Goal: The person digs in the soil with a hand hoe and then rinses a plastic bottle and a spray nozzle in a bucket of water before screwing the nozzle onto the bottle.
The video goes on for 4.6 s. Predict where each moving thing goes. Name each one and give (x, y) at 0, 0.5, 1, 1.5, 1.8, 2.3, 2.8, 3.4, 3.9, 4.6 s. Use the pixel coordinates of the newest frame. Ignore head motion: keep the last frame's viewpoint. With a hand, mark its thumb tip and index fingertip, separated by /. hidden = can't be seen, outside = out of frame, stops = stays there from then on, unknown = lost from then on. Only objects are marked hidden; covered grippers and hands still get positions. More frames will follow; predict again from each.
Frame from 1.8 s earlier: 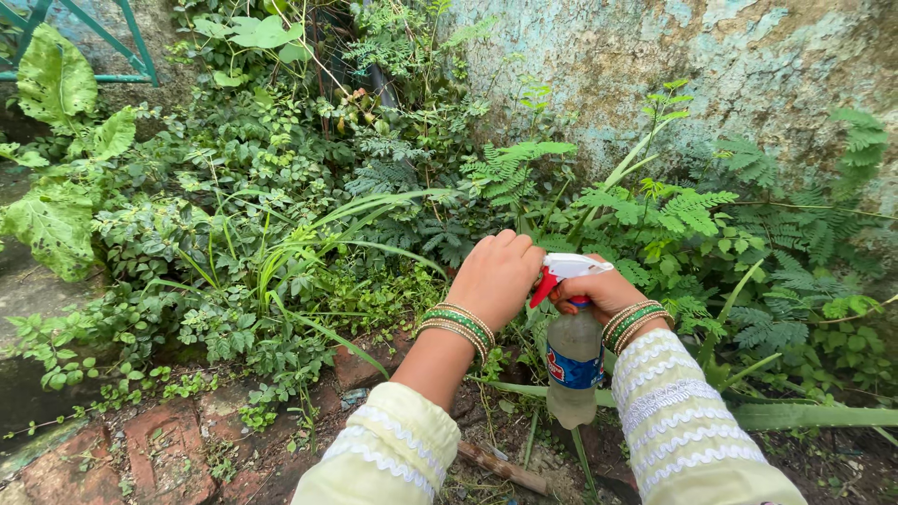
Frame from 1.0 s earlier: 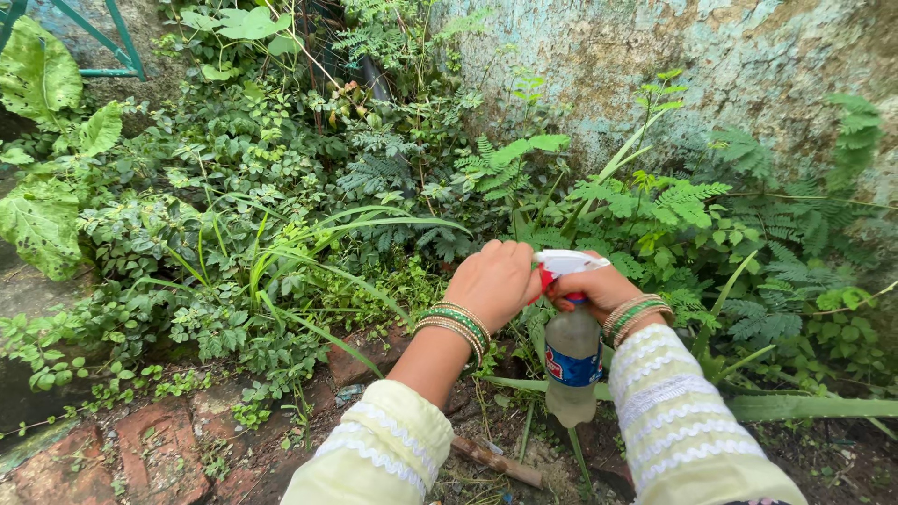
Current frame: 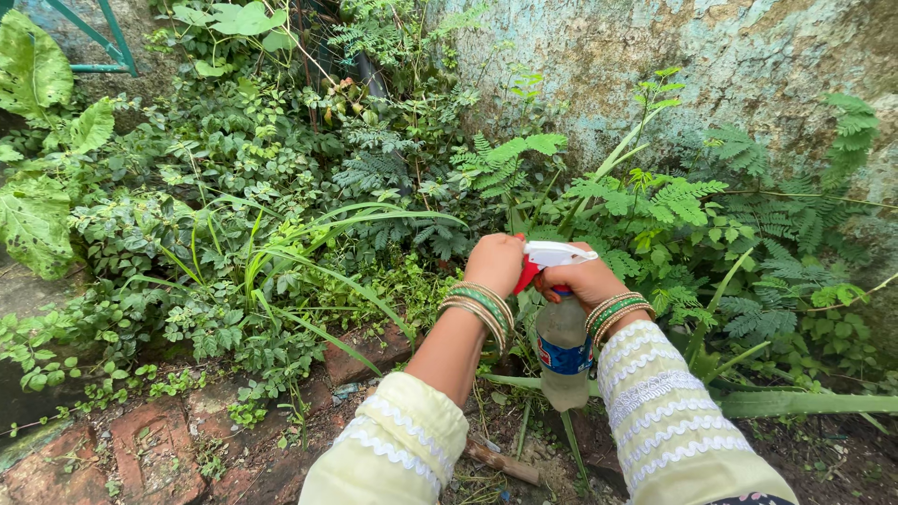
plastic spray bottle with blue label and white-red nozzle: (564, 332) (562, 332) (555, 329) (562, 328) (550, 328) (520, 331) (446, 352) (440, 344) stops
left hand: (517, 238)/(520, 256) (521, 247)/(513, 252) (515, 224)/(514, 239) (517, 232)/(511, 236) (512, 231)/(506, 234) (478, 241)/(477, 263) (443, 268)/(434, 283) (422, 288)/(421, 285) (436, 298)/(435, 292) (434, 289)/(433, 286)
right hand: (543, 282)/(537, 276) (548, 278)/(542, 269) (540, 277)/(536, 271) (543, 274)/(539, 266) (538, 271)/(532, 262) (493, 285)/(491, 277) (444, 301)/(453, 308) (432, 301)/(432, 291) (452, 300)/(450, 291) (443, 293)/(447, 287)

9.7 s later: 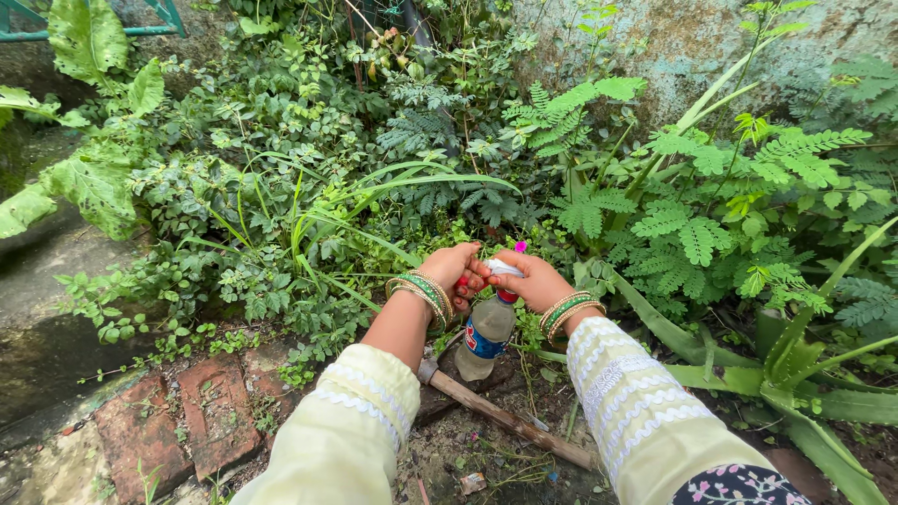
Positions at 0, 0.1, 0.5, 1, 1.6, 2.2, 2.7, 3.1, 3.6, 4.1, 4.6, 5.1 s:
left hand: (476, 246)/(483, 273) (473, 248)/(483, 272) (489, 253)/(486, 253) (471, 257)/(481, 255) (461, 234)/(475, 249) (471, 234)/(485, 254) (462, 233)/(479, 254) (458, 238)/(475, 256) (451, 252)/(465, 264) (458, 252)/(471, 262) (482, 253)/(486, 256) (493, 276)/(477, 273)
right hand: (492, 279)/(486, 268) (492, 279)/(488, 270) (489, 278)/(496, 266) (469, 329)/(472, 263) (481, 286)/(486, 280) (477, 291)/(478, 275) (482, 283)/(481, 272) (480, 287)/(482, 274) (483, 283)/(484, 268) (485, 283)/(489, 276) (480, 284)/(483, 274) (473, 310)/(473, 261)

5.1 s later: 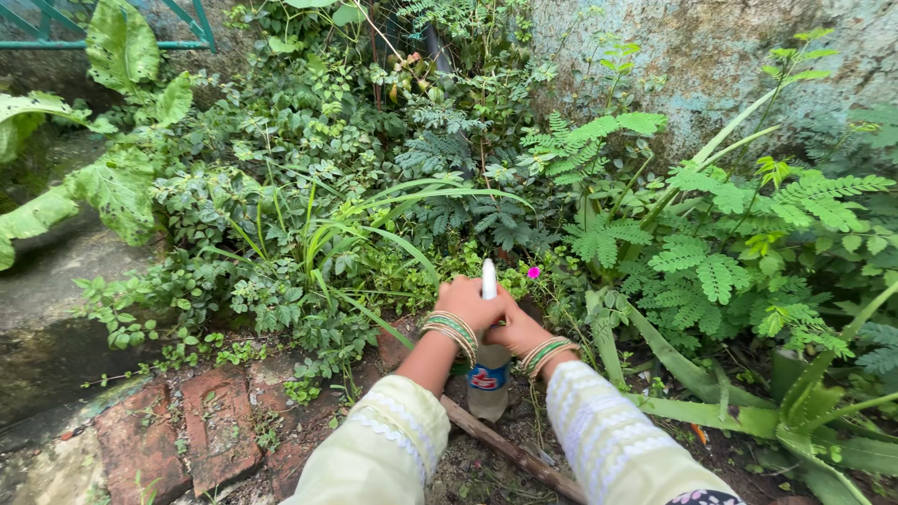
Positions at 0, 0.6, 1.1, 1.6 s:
left hand: (506, 300)/(488, 296) (506, 309)/(502, 298) (506, 307)/(511, 289) (497, 302)/(504, 285)
right hand: (483, 333)/(484, 284) (530, 271)/(532, 288) (529, 275)/(528, 291) (530, 284)/(529, 292)

